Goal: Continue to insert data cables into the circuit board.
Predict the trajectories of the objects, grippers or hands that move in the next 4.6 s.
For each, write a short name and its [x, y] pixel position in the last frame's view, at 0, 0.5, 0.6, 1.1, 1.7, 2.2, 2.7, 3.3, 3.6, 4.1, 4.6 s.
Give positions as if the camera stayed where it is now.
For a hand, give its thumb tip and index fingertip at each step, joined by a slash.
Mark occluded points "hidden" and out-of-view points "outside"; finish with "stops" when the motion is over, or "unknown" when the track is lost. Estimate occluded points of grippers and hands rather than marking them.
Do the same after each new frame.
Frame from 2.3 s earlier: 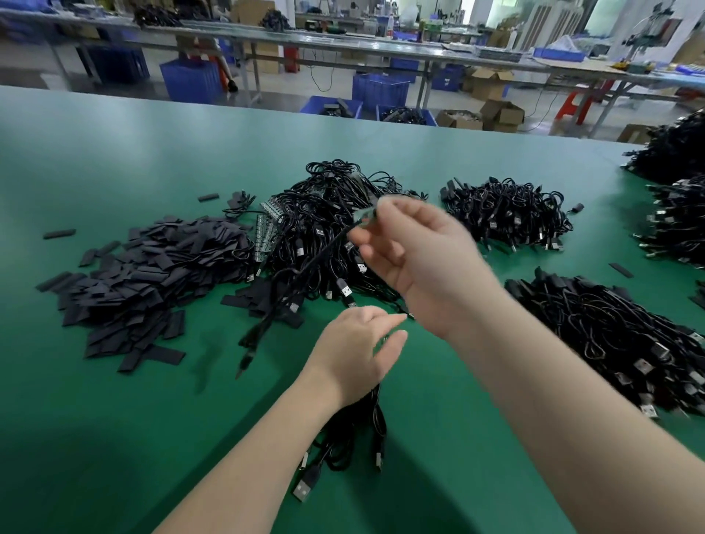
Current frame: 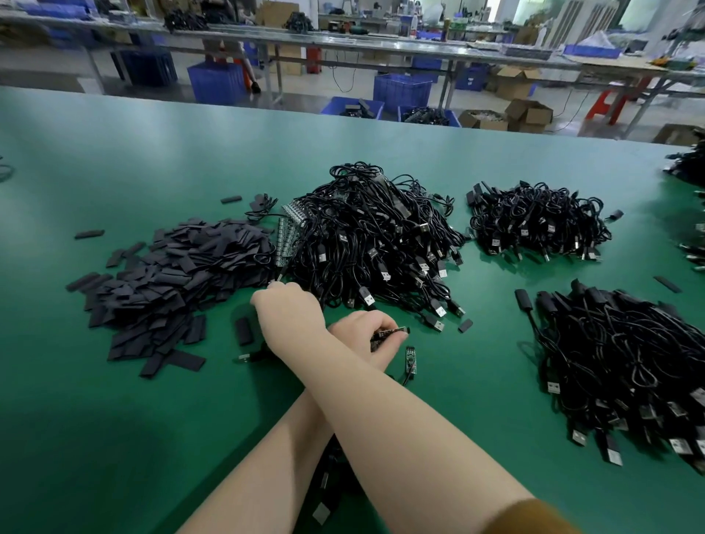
flat black sleeve: hidden hidden hidden [419, 329] [423, 330] [424, 334] [424, 336] [430, 345] [433, 346] [433, 348] [426, 342]
right hand: [283, 319]/[263, 307] [290, 313]/[275, 302] [290, 301]/[265, 276] [437, 328]/[433, 305] [414, 340]/[421, 311] [414, 343]/[419, 325] [416, 344]/[417, 335] [421, 339]/[419, 346] [420, 338]/[427, 355] [418, 340]/[425, 359] [413, 343]/[409, 344]

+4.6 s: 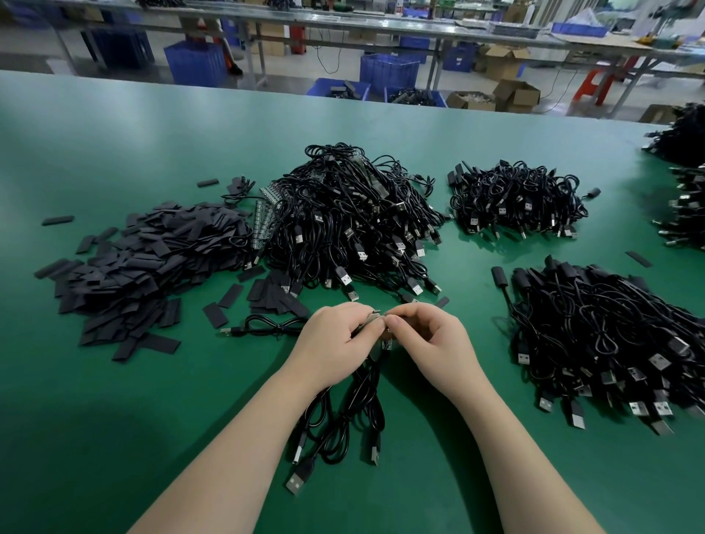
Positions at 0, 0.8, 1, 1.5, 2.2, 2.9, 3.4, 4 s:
flat black sleeve: [400, 318] [402, 315] [402, 314] [397, 309] [404, 302] [416, 299] stops
left hand: [380, 318]/[359, 339] [385, 315]/[382, 334] [392, 322]/[395, 309] [378, 309]/[382, 306] [386, 308]/[392, 302] [379, 307]/[390, 291] stops
right hand: [387, 320]/[383, 321] [392, 317]/[391, 326] [394, 313]/[398, 330] [382, 316]/[385, 312] [393, 307]/[391, 306] [407, 298]/[410, 298] [405, 301]/[410, 305] [404, 304]/[409, 301]

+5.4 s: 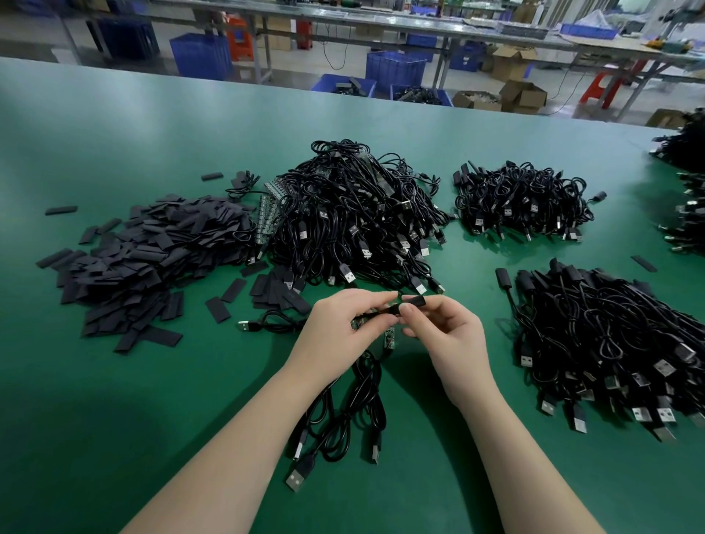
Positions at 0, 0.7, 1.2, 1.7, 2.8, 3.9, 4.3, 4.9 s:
black USB cable with circuit board: [289, 324] [291, 324] [292, 325] [290, 326] [283, 330] [638, 220] hidden hidden
flat black sleeve: [412, 303] [420, 297] [418, 299] [413, 301] [395, 291] [623, 185] hidden hidden
left hand: [391, 316]/[400, 290] [396, 312]/[398, 293] [392, 309]/[394, 303] [385, 311]/[391, 298] [379, 302]/[383, 286] [346, 283]/[365, 270] [344, 286]/[362, 274] [356, 297]/[376, 283]
right hand: [400, 308]/[401, 306] [413, 299]/[412, 304] [403, 304]/[404, 303] [397, 308]/[397, 304] [396, 308]/[412, 266] [640, 227]/[626, 256] [567, 263]/[591, 253] [389, 326]/[405, 317]

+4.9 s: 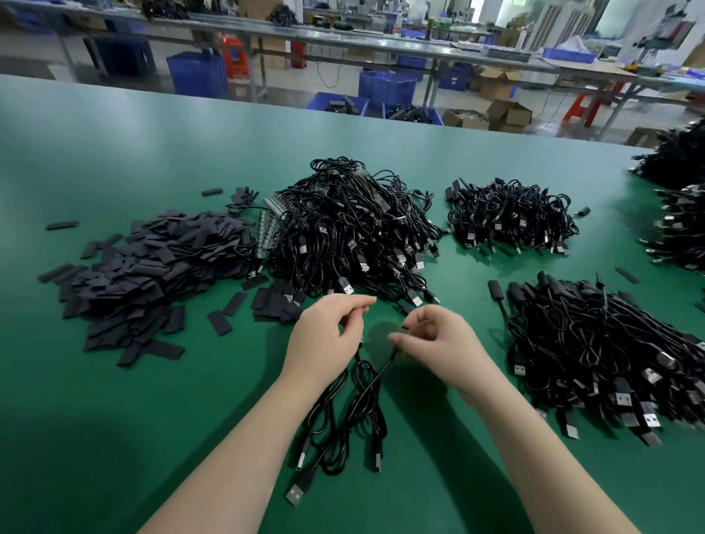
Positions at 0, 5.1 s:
black USB cable with circuit board: [348, 423] [353, 316]
left hand: [355, 309]/[374, 296] [372, 311]/[375, 290]
right hand: [388, 337]/[403, 329] [398, 258]/[415, 233]

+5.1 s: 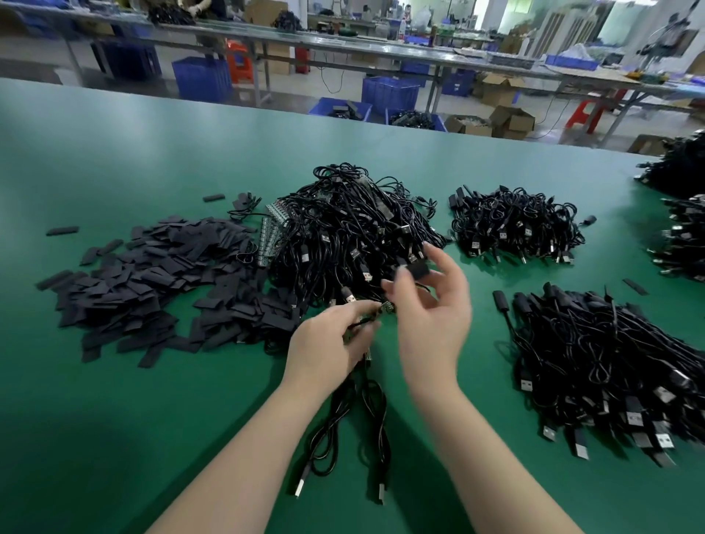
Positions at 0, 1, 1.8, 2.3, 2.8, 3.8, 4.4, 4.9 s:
black USB cable with circuit board: [355, 328] [357, 336] stops
flat black sleeve: [416, 270] [398, 318] [411, 317] [407, 319] [399, 326] [403, 323] [401, 321] [407, 322]
left hand: [375, 322]/[377, 301] [380, 330]/[387, 314] [383, 327]/[386, 314] [387, 338]/[384, 321] [392, 339]/[400, 314] [386, 334]/[387, 321] [384, 330]/[387, 317] [380, 327]/[389, 318]
right hand: [402, 270]/[420, 245] [385, 328]/[385, 310] [405, 322]/[410, 313] [401, 326]/[403, 320] [393, 334]/[395, 323] [399, 322]/[397, 321] [405, 316]/[399, 327] [389, 323]/[384, 336]

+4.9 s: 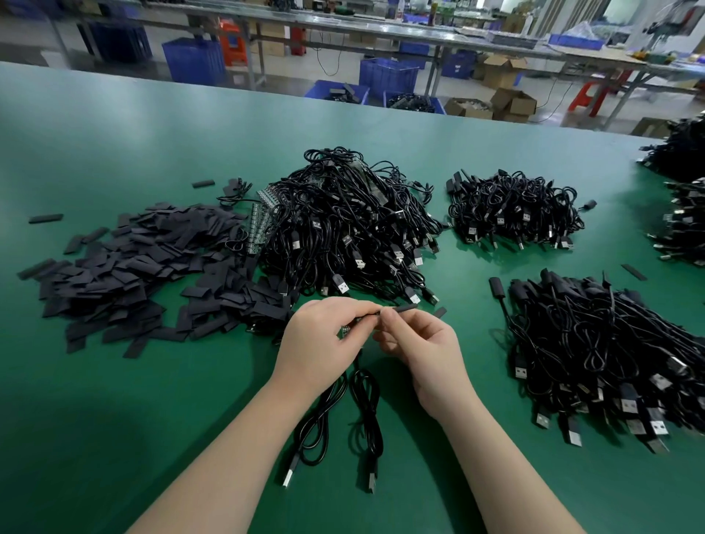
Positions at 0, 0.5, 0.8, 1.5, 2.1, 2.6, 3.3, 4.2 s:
black USB cable with circuit board: [349, 326] [341, 332] [339, 326] [360, 344] [522, 315] hidden hidden hidden
flat black sleeve: [400, 309] [399, 308] [390, 303] [393, 303] [555, 211] hidden hidden hidden
left hand: [372, 315]/[381, 305] [373, 317]/[380, 304] [372, 316]/[372, 303] [366, 317]/[379, 307] [352, 297]/[356, 266] [323, 291]/[340, 268] [364, 310]/[372, 288] [370, 321]/[369, 309]
right hand: [381, 311]/[376, 324] [377, 317]/[373, 324] [398, 304]/[404, 282] [375, 313]/[366, 317] [536, 241]/[522, 249] [553, 256]/[574, 245] [371, 320]/[379, 308] [374, 315]/[376, 315]

